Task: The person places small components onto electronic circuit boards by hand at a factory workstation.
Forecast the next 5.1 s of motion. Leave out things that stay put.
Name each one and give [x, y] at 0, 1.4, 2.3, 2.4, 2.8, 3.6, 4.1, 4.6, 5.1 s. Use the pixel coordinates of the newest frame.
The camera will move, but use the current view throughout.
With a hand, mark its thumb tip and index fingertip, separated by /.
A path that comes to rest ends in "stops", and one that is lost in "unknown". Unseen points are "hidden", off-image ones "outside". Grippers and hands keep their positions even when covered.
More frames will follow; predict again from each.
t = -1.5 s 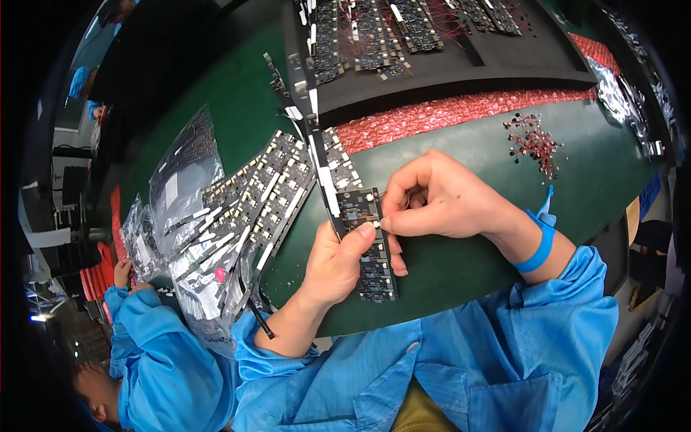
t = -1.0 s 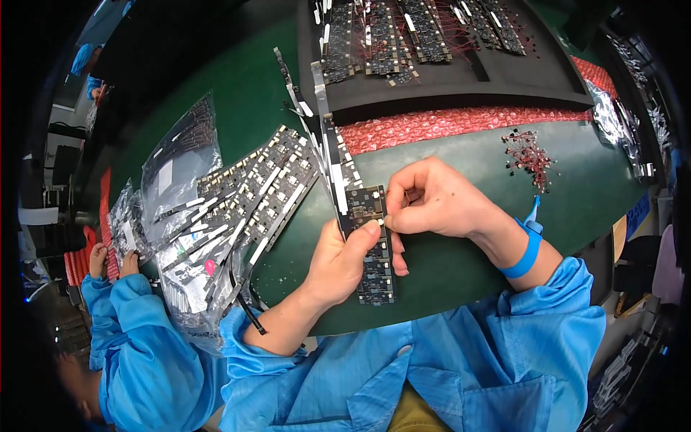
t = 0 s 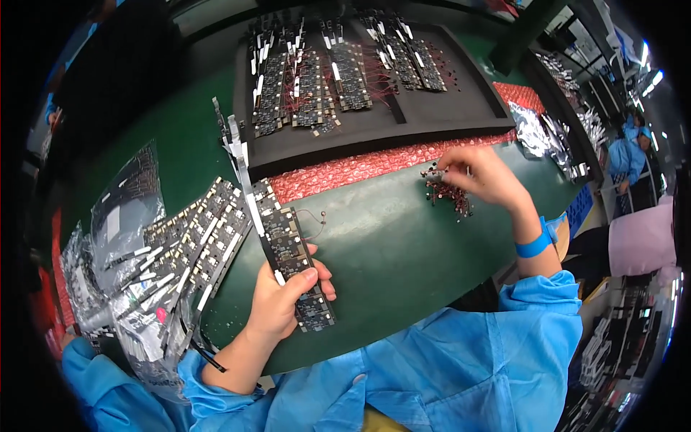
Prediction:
small component with red wire leads: [312, 218] [290, 212] [323, 219] [330, 225] [309, 210] [314, 214] stops
small component with red wire leads: [441, 173] [308, 246] [333, 278] [334, 287] [318, 263] stops
left hand: [312, 270]/[312, 248] [302, 257]/[302, 238] [320, 281]/[321, 259] [323, 290]/[326, 266] [311, 268]/[312, 247] [285, 267]/[310, 260] [279, 263]/[313, 266] [280, 265]/[307, 261] [295, 262]/[308, 256]
right hand: [450, 178]/[444, 169] [316, 241]/[311, 235] [341, 274]/[339, 268] [344, 283]/[342, 281] [329, 261]/[327, 254] [327, 263]/[330, 257] [332, 276]/[337, 263] [327, 274]/[325, 258] [323, 265]/[325, 260]

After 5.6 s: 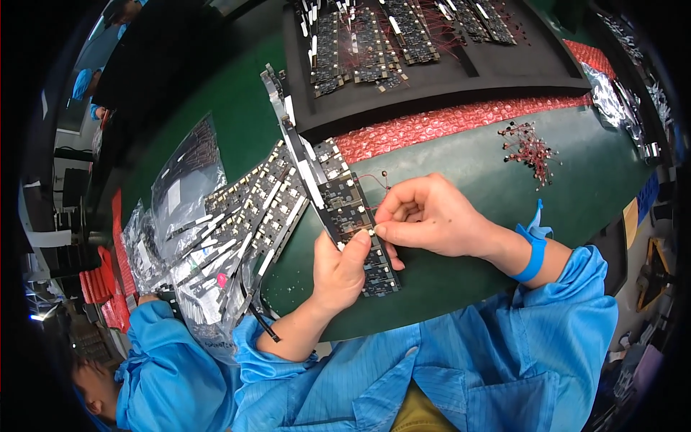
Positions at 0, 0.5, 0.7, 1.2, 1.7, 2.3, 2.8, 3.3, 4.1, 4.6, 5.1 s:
black circuit board panel with ribbon cables: [358, 234] [364, 220] [359, 215] [356, 210] [361, 212] [339, 202] [333, 200] [344, 205] stops
small component with red wire leads: [374, 177] hidden hidden hidden hidden [335, 132] [336, 132] [349, 133] hidden hidden hidden
small component with red wire leads: [379, 229] [378, 204] [378, 202] [396, 195] [401, 195] [368, 172] [365, 178] [376, 180] [378, 187] stops
small component with red wire leads: hidden hidden hidden [507, 142] [536, 124] [375, 203] [379, 210] [378, 220] stops
left hand: [363, 228]/[381, 222] [366, 237]/[377, 208] [374, 237]/[372, 210] [379, 235]/[377, 206] [385, 236]/[381, 208] [354, 210]/[357, 190] [366, 215]/[356, 202] [353, 219]/[366, 209] [354, 227]/[371, 215] [359, 224]/[374, 212] [358, 222]/[374, 213]
right hand: [382, 233]/[381, 230] [381, 204]/[382, 204] [396, 203]/[397, 192] [521, 145]/[517, 137] [537, 124]/[540, 121] [388, 202]/[391, 188] [403, 216]/[388, 194] [395, 218]/[391, 214] [389, 223]/[391, 216] stops

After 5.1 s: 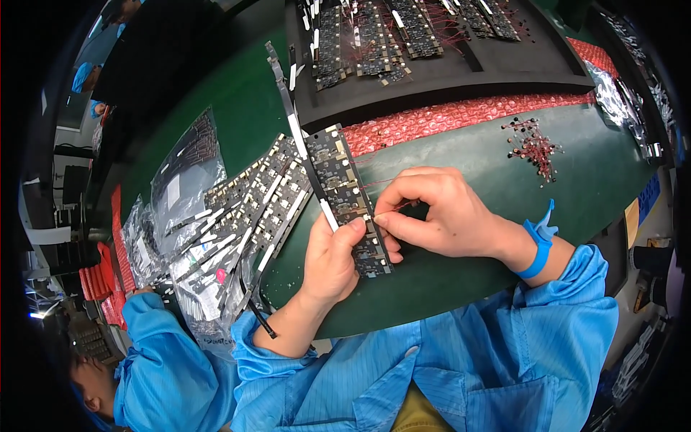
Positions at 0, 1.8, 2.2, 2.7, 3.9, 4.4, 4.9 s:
black circuit board panel with ribbon cables: [345, 200] [351, 207] [343, 197] [357, 193] [334, 184] [338, 187] [343, 192]
small component with red wire leads: [378, 181] hidden [374, 172] [389, 171] hidden [372, 158] [381, 167]
small component with red wire leads: [378, 216] [374, 211] [383, 185] [398, 189] [373, 180] [381, 174] [381, 186]
small component with red wire leads: hidden hidden hidden [506, 131] [386, 202] [382, 219] [385, 225]
left hand: [359, 217]/[375, 207] [357, 230]/[370, 207] [357, 222]/[361, 203] [371, 221]/[378, 205] [372, 216]/[362, 189] [358, 221]/[365, 188] [357, 225]/[371, 211]
right hand: [388, 218]/[391, 213] [377, 208]/[379, 207] [483, 147]/[480, 132] [509, 133]/[509, 120] [393, 205]/[382, 167] [400, 214]/[398, 209] [394, 224]/[397, 220]

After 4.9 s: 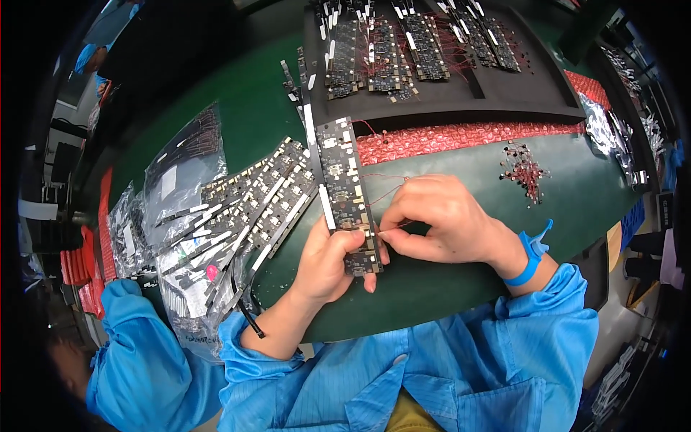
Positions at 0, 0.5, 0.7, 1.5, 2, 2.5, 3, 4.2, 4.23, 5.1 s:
black circuit board panel with ribbon cables: [348, 197] [349, 197] [350, 197] [341, 194] [339, 191] [343, 183] [349, 185] [352, 179] [348, 179] [351, 186]
small component with red wire leads: [367, 125] [371, 124] [371, 125] [358, 124] [350, 128] [361, 126] [368, 126] [380, 116] stops
small component with red wire leads: [384, 194] [385, 196] [384, 197] hidden hidden [386, 200] [392, 200] [393, 189] [390, 191] [385, 209]
small component with red wire leads: [387, 230] [388, 230] [387, 231] [379, 233] [370, 224] hidden hidden [386, 216] [384, 216] hidden
small component with red wire leads: hidden hidden hidden hidden hidden [506, 141] [516, 146] [395, 244] [392, 243] [384, 249]
left hand: [358, 229]/[372, 217] [360, 231]/[376, 218] [360, 232]/[376, 218] [364, 233]/[377, 225] [358, 227]/[366, 208] [358, 226]/[355, 204] [372, 230]/[364, 206] [381, 237]/[369, 210] [380, 236]/[368, 209] [365, 244]/[365, 207]
right hand: [395, 230]/[398, 226] [393, 232]/[399, 226] [392, 234]/[398, 226] [384, 234]/[386, 233] [378, 224]/[380, 223] [500, 139]/[504, 135] [517, 143]/[520, 142] [407, 244]/[411, 238] [405, 242]/[410, 235] [397, 244]/[400, 238]

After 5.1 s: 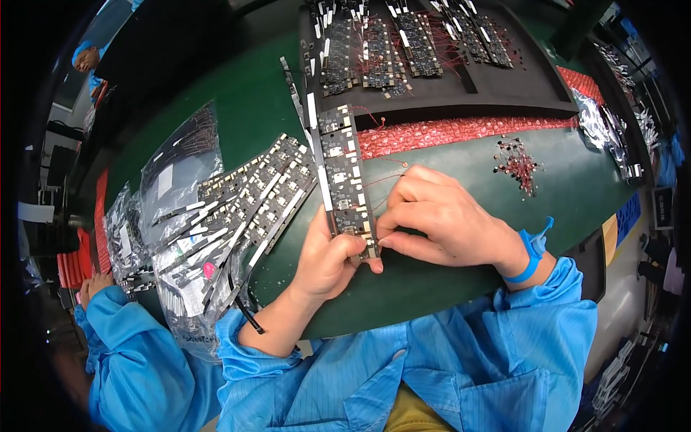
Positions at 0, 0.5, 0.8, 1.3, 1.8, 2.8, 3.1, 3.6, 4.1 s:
black circuit board panel with ribbon cables: [345, 180] [346, 181] [345, 179] [330, 174] [328, 175] [428, 117] outside [502, 12] [494, 44]
small component with red wire leads: [368, 112] [370, 114] [369, 113] [346, 108] [339, 108] hidden hidden hidden hidden
small component with red wire leads: [385, 175] [384, 164] [384, 162] [375, 171] [370, 171] hidden hidden hidden hidden
small component with red wire leads: [380, 203] [383, 182] [381, 182] [385, 191] [380, 187] hidden hidden hidden hidden
left hand: [361, 238]/[360, 201] [362, 241]/[360, 195] [364, 242]/[360, 196] [367, 232]/[353, 200] [364, 230]/[354, 202] [377, 246]/[372, 219] [406, 257]/[398, 234] [415, 271]/[407, 248] [416, 276]/[408, 252]
right hand: [392, 236]/[395, 231] [393, 237]/[394, 231] [391, 235]/[395, 231] [389, 231]/[393, 227] [376, 232]/[381, 232] [473, 166]/[465, 161] [587, 3]/outside [523, 26]/[531, 32] [504, 56]/[525, 49]

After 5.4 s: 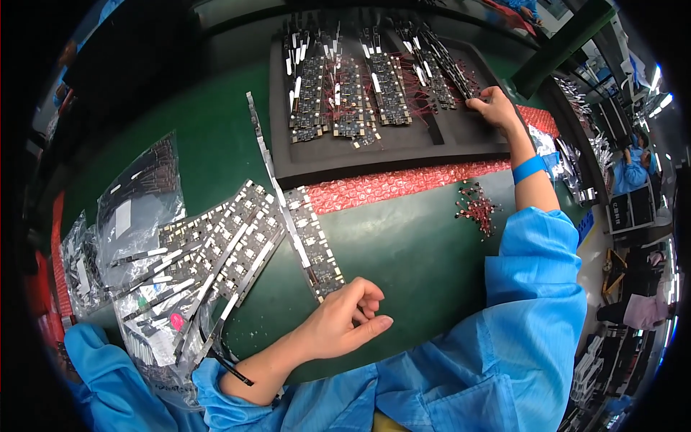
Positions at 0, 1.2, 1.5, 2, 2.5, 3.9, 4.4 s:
black circuit board panel with ribbon cables: [314, 244] [314, 244] [314, 244] [310, 236] [321, 242] [341, 299] [327, 302]
left hand: [389, 321]/[376, 299] [386, 319]/[374, 300] [394, 315]/[388, 306] [351, 288]/[329, 260] [271, 263]/[237, 203] [339, 255]/[343, 237] [346, 257]/[340, 230]
right hand: [466, 103]/[484, 94] [463, 112]/[483, 98] [423, 150]/[429, 139] [344, 265]/[343, 217] [344, 253]/[357, 205] [475, 179]/[474, 173] [473, 177]/[474, 171]

